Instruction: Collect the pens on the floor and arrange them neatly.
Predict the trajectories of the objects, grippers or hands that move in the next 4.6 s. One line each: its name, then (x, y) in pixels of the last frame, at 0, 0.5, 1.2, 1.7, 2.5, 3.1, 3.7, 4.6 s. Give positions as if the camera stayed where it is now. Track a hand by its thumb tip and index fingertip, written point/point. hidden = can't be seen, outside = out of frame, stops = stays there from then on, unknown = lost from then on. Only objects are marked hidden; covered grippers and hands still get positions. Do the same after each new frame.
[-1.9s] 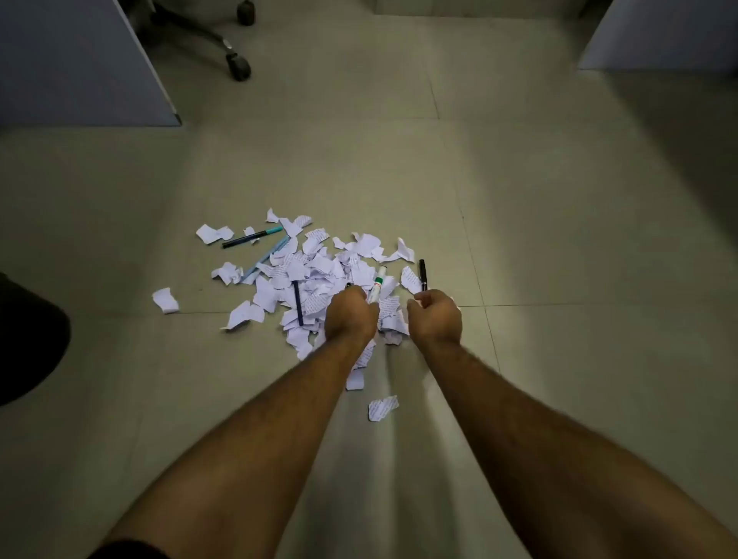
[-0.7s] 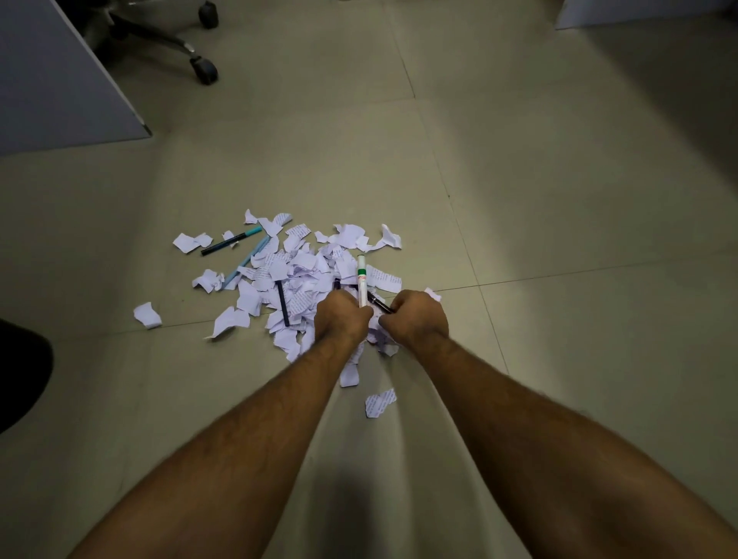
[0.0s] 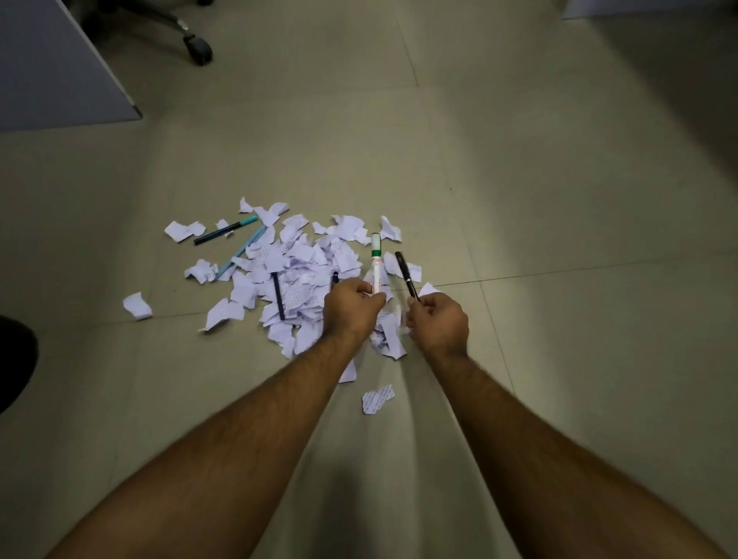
white marker with green band: (376, 265) (510, 318) (492, 313) stops
black pen with gold trim: (407, 277) (540, 324) (544, 346) stops
slim black pen: (278, 296) (278, 296) (278, 296) (272, 280) (213, 298) (214, 301) (339, 284) (535, 327)
glossy black pen with silver trim: (334, 279) (334, 279) (334, 279) (326, 287) (310, 313) (301, 317) (368, 294) (582, 346)
left hand: (385, 294)/(377, 295) (522, 345)/(506, 342) (389, 287)/(387, 295) (289, 300)/(290, 306) (265, 318)/(244, 313) (256, 323)/(239, 325) (340, 326)/(338, 335) (524, 350)/(520, 354)
right hand: (409, 299)/(411, 311) (536, 340)/(540, 348) (414, 296)/(413, 302) (330, 311)/(341, 303) (309, 331)/(333, 298) (302, 338)/(322, 301) (375, 327)/(391, 296) (547, 362)/(559, 354)

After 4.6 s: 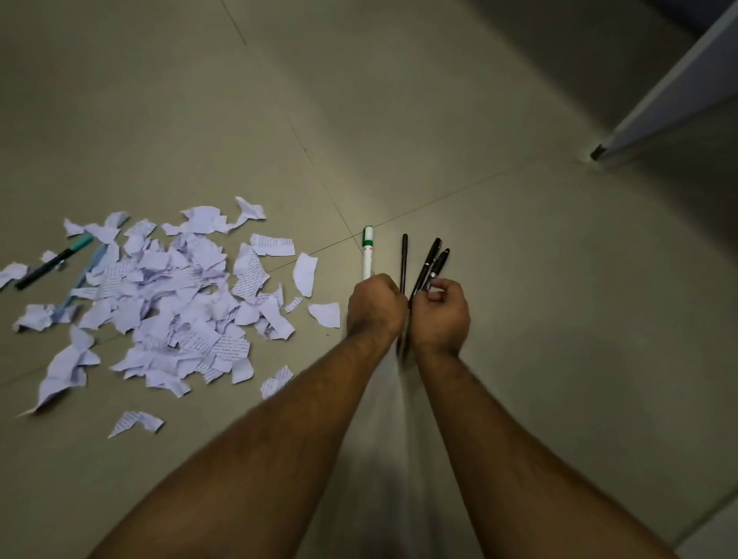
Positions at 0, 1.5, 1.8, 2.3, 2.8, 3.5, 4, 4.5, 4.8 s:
slim black pen: (404, 265) (388, 270) stops
glossy black pen with silver trim: (436, 270) (430, 289) stops
light blue pen: (81, 280) (80, 262) (77, 268) (76, 270) (63, 253) (71, 279) (55, 295) (182, 267) (333, 257)
dark pen with teal cap: (54, 262) (54, 262) (54, 262) (54, 262) (57, 252) (57, 278) (49, 308) (175, 271) (367, 262)
left hand: (397, 290)/(396, 294) (66, 302)/(55, 290) (69, 292)/(59, 294) (60, 293)/(48, 277) (34, 265)/(30, 260) (66, 306)/(50, 305) (74, 330)/(68, 325) (193, 309)/(193, 302) (344, 286)/(334, 281)
right hand: (420, 293)/(429, 283) (136, 330)/(143, 313) (138, 331)/(143, 311) (138, 330)/(143, 309) (137, 332)/(144, 310) (131, 324)/(138, 306) (111, 318)/(121, 303) (196, 294)/(192, 290) (364, 288)/(366, 284)

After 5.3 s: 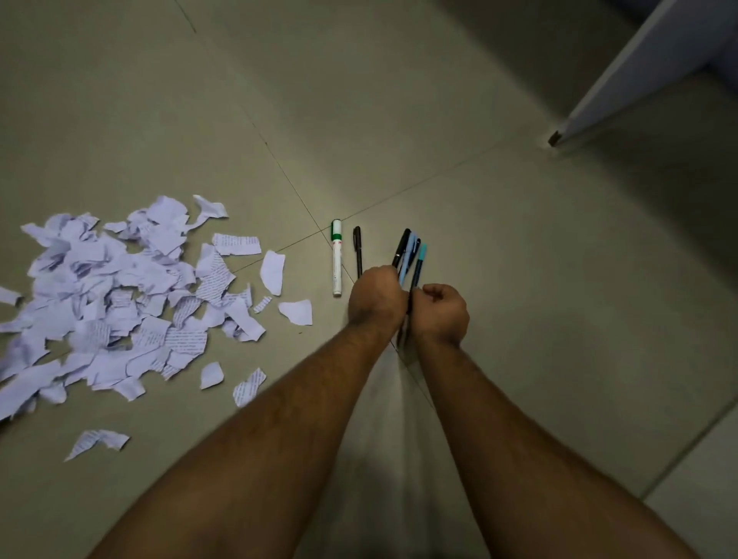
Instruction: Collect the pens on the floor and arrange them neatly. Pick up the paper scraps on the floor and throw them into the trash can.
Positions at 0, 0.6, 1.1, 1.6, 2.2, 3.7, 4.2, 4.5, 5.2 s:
light blue pen: (406, 259) (417, 293) stops
dark pen with teal cap: (416, 274) (418, 296) (418, 296) hidden hidden hidden hidden hidden hidden
pile of white paper scraps: (121, 294) (121, 294) (121, 294) (90, 295) (80, 285) (82, 276) (97, 275) (95, 279) (27, 315)
left hand: (406, 288)/(397, 284) (234, 315)/(240, 318) (136, 389)/(135, 388) (90, 385)/(87, 385) outside (12, 237)/outside (84, 242)/(83, 228) (112, 235)/(112, 227) outside
right hand: (423, 292)/(426, 289) (274, 301)/(271, 302) (176, 343)/(204, 305) (128, 344)/(169, 286) (108, 347)/(151, 290) (102, 351)/(150, 290) (101, 350)/(149, 290) (100, 351)/(148, 289) (46, 359)/(80, 319)

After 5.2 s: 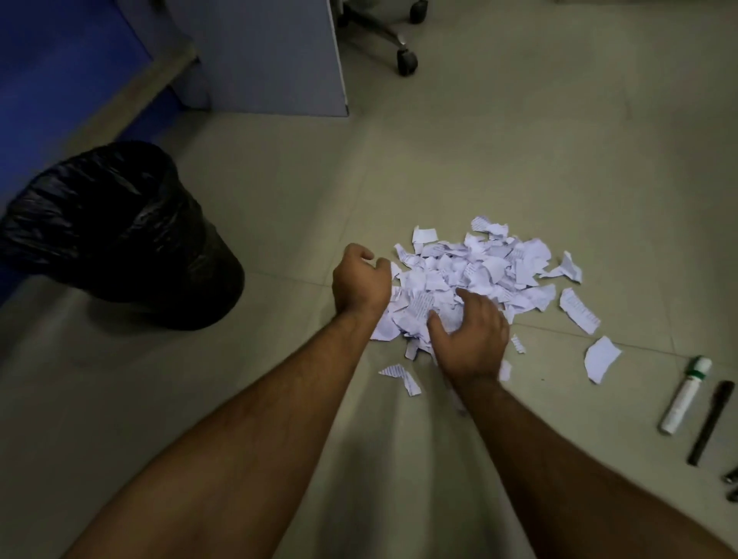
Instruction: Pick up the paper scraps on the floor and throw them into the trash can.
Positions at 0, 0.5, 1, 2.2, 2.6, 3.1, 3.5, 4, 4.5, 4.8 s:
trash can with black liner: (125, 234) (125, 234) (127, 221) (278, 212) stops
pile of white paper scraps: (467, 282) (467, 282) (467, 282) (471, 281) (468, 285) (451, 332) (437, 264) (272, 127) (438, 249) (438, 249)
left hand: (379, 261)/(370, 257) (237, 187)/(150, 198) (169, 220)/(172, 219) (422, 313)/(415, 280) (444, 366)/(433, 311) (424, 336)/(424, 338) (413, 274)/(417, 278) (260, 145)/(270, 154) (284, 164)/(284, 151) (368, 136)/(376, 130)
right hand: (436, 310)/(460, 296) (355, 268)/(369, 252) (339, 273)/(341, 268) (445, 330)/(463, 297) (457, 354)/(468, 322) (462, 337)/(465, 339) (441, 271)/(450, 289) (301, 141)/(319, 161) (312, 146)/(319, 133) (391, 131)/(389, 130)

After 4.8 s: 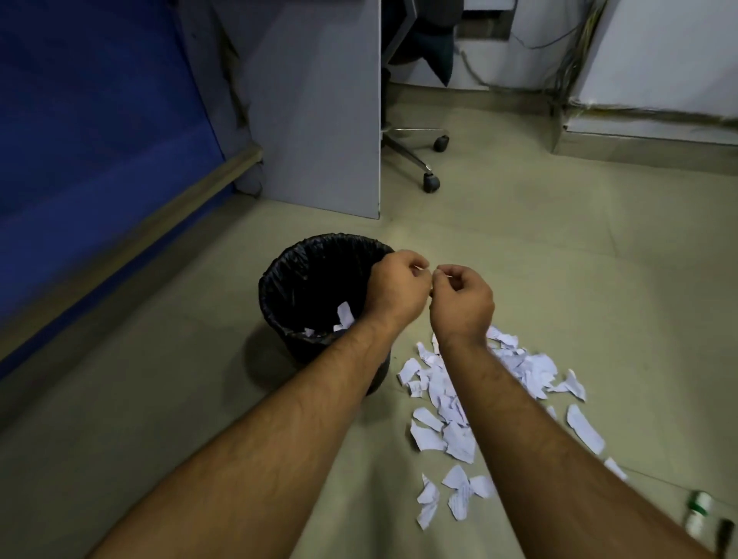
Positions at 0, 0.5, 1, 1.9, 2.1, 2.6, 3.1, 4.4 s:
pile of white paper scraps: (484, 386) (495, 380) (496, 398) (509, 314) (441, 274) (470, 387) (470, 387) (457, 414)
left hand: (423, 273)/(428, 267) (480, 397)/(455, 365) (466, 416)/(463, 399) (453, 312)/(453, 306) (389, 273)/(394, 263) (339, 282)/(345, 265) (410, 262)/(412, 246) (441, 416)/(443, 417)
right hand: (441, 272)/(439, 269) (484, 396)/(496, 380) (486, 414)/(485, 409) (464, 309)/(469, 328) (410, 268)/(412, 286) (359, 281)/(370, 266) (437, 276)/(432, 267) (479, 418)/(479, 423)

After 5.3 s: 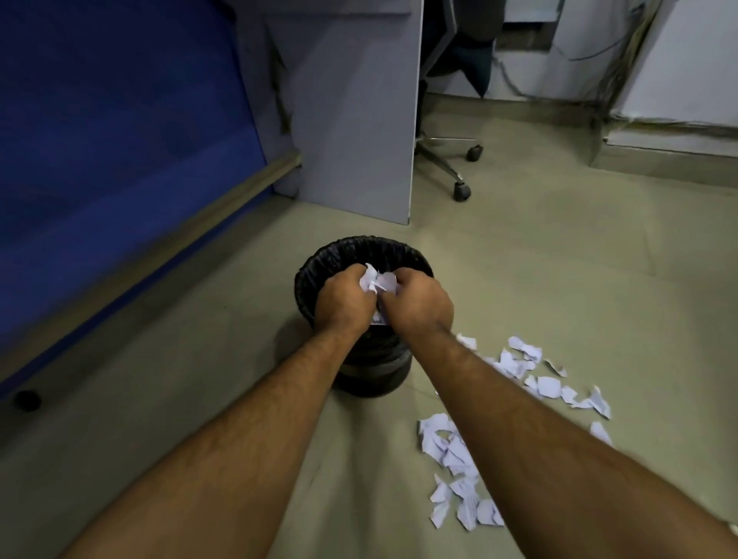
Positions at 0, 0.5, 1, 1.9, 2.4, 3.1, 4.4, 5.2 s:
pile of white paper scraps: (377, 282) (481, 437) (481, 437) (497, 439) (502, 432) (496, 450) (490, 455) (481, 458)
left hand: (374, 279)/(371, 289) (403, 277)/(410, 273) (494, 388)/(499, 373) (536, 386)/(531, 362) (585, 406)/(595, 397) (560, 367)/(554, 343) (514, 414)/(510, 394) (516, 412)/(505, 386)
right hand: (384, 281)/(388, 286) (432, 275)/(430, 271) (513, 399)/(522, 388) (525, 437)/(551, 420) (526, 435)/(555, 424) (526, 440)/(565, 423) (526, 447)/(554, 427) (512, 446)/(533, 418)

